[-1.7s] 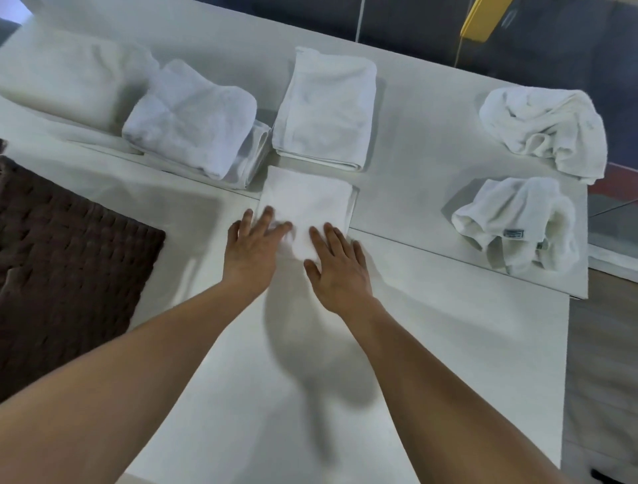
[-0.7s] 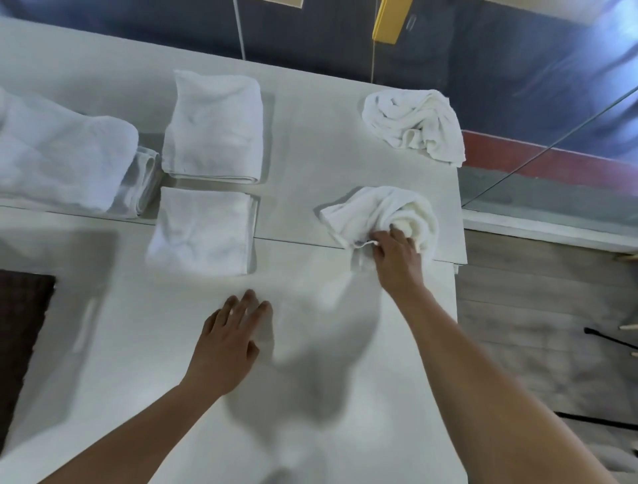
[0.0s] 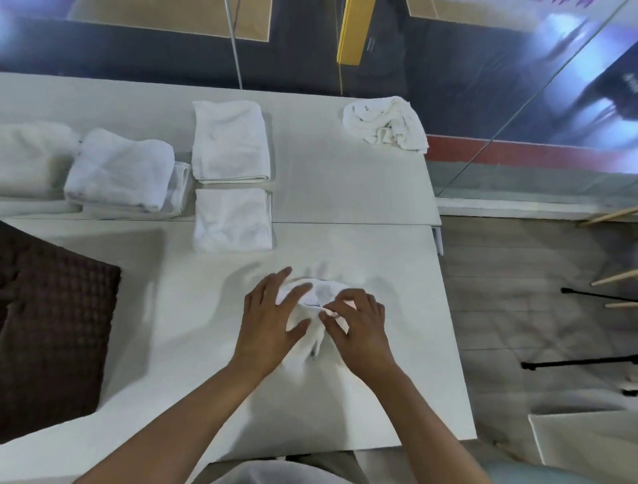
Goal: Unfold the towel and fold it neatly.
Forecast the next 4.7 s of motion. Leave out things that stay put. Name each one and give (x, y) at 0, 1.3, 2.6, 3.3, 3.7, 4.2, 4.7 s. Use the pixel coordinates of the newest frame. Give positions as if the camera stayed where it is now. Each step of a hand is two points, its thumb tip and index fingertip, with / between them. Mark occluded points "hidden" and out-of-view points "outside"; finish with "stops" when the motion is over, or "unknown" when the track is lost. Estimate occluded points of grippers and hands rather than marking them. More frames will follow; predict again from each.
white towel with green lettering: (315, 311) (273, 338) (308, 357) (293, 342) (299, 340) (304, 345) (321, 368)
left hand: (305, 319)/(304, 287) (48, 206)/(80, 232) (165, 309)/(141, 306) (224, 379)/(204, 350) (335, 418)/(333, 389) (413, 473)/(415, 422) (424, 464)/(425, 451)
right hand: (327, 312)/(325, 309) (447, 383)/(438, 389) (440, 309)/(447, 294) (398, 385)/(396, 351) (410, 374)/(401, 353) (430, 311)/(426, 290) (438, 327)/(438, 311)

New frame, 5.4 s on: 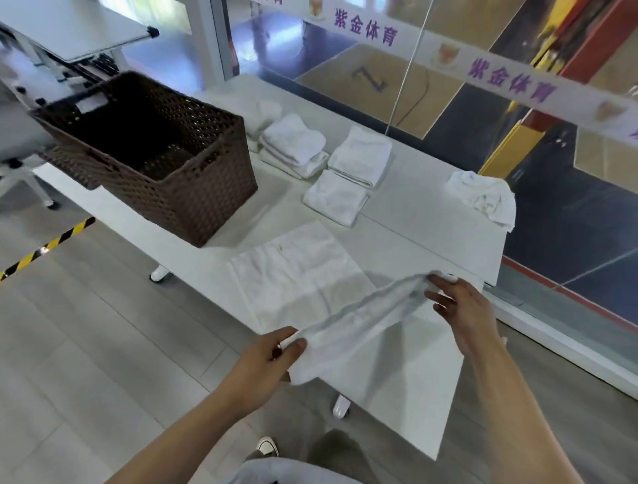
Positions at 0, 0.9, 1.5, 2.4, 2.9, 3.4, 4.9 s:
white towel with green lettering: (324, 299) (298, 282) (295, 290) (297, 281) (291, 275) (307, 274) (308, 280)
left hand: (304, 339)/(306, 348) (226, 251)/(227, 256) (230, 256)/(225, 248) (231, 257)/(230, 252) (225, 255)/(237, 248) (282, 217)/(276, 217) (259, 318)/(287, 294)
right hand: (446, 287)/(437, 277) (336, 209)/(335, 211) (331, 232)/(331, 226) (298, 342)/(304, 343) (316, 338)/(321, 332) (364, 285)/(362, 291) (322, 305)/(319, 297)

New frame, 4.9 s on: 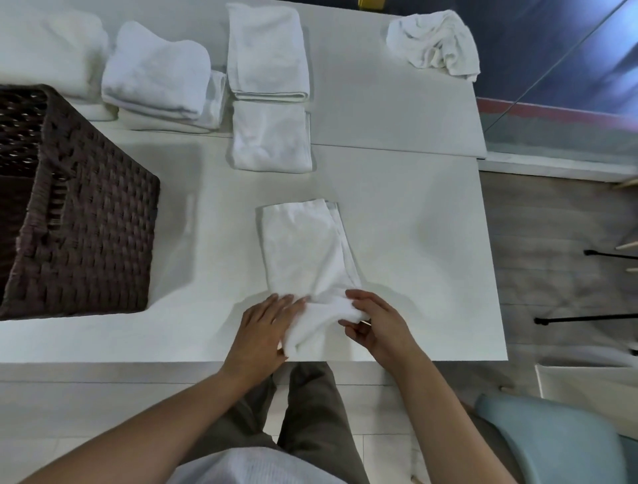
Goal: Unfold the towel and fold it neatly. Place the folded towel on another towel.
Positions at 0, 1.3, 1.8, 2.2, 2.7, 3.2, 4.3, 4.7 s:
white towel with green lettering: (309, 269) (299, 263) (213, 222) (210, 217) (199, 216) stops
white towel with small tag: (435, 43) (435, 43) (435, 43) (435, 43) (435, 43) (435, 43) (434, 43) (431, 102)
left hand: (288, 352)/(302, 307) (285, 304)/(283, 270) (211, 245)/(202, 221) (215, 249)/(213, 222) (268, 257)/(277, 234) (362, 220)/(367, 202) (398, 164)/(398, 117) (398, 157)/(393, 124)
right hand: (357, 304)/(347, 296) (319, 302)/(321, 270) (240, 258)/(236, 217) (256, 250)/(253, 211) (327, 252)/(335, 214) (412, 224)/(420, 200) (442, 68)/(438, 56) (425, 135)/(424, 113)

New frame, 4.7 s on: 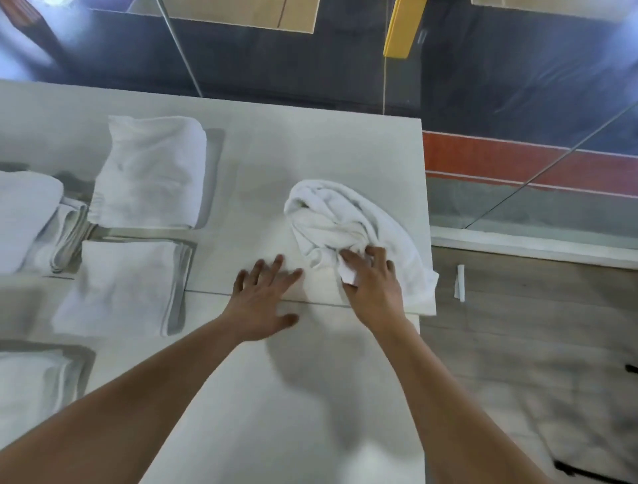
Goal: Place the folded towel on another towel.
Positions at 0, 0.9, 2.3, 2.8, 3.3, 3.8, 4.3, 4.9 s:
white towel with small tag: (354, 239) (278, 419) hidden hidden hidden outside outside outside
left hand: (298, 318)/(299, 268) (246, 390)/(239, 403) unknown
right hand: (344, 283)/(344, 253) (290, 411)/(307, 370) unknown

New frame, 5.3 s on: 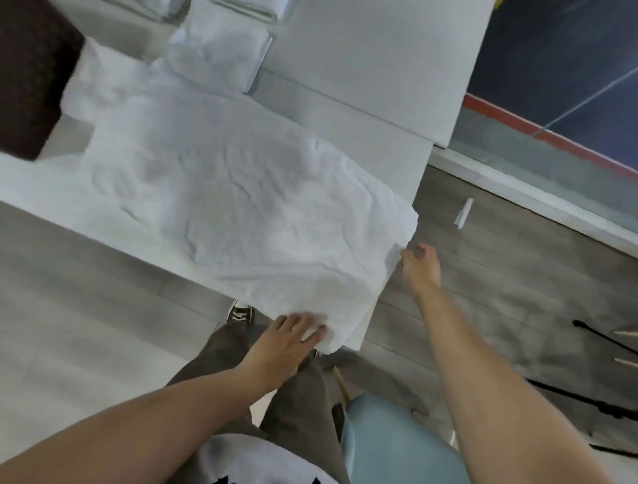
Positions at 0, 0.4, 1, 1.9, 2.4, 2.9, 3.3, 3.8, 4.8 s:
white towel with small tag: (249, 205) (261, 209) (306, 233) (237, 200) (240, 205) (246, 206) (209, 228) (186, 242) (234, 200)
left hand: (288, 362)/(315, 333) (293, 336)/(320, 316) (361, 346)/(353, 349) (155, 239)/(155, 253) (142, 233)/(135, 239) (156, 240)/(147, 246) (113, 248)/(110, 229) (81, 264)/(96, 242) (181, 166)/(179, 156)
right hand: (402, 247)/(411, 244) (400, 231)/(404, 235) (478, 213)/(476, 222) (259, 84)/(264, 87) (250, 185)/(256, 173) (278, 297)/(285, 304) (273, 315)/(284, 306) (280, 309)/(283, 306) (311, 192)/(317, 181)

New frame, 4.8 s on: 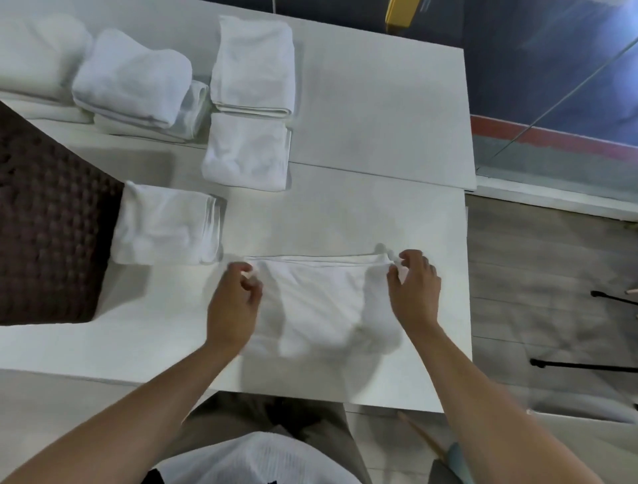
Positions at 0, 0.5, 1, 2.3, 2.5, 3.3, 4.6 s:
white towel with small tag: (321, 304) (321, 291) (324, 276) (317, 318) (318, 308) (320, 298) (293, 275)
left hand: (262, 287)/(257, 276) (282, 301)/(290, 272) (288, 263)/(302, 244) (272, 298)/(293, 311) (291, 313)/(286, 303) (308, 313)/(309, 285) (260, 373)/(269, 320)
right hand: (388, 273)/(391, 261) (361, 289)/(373, 260) (368, 295)/(380, 282) (354, 327)/(351, 320) (352, 308)/(351, 301) (350, 308)/(350, 280) (314, 329)/(311, 295)

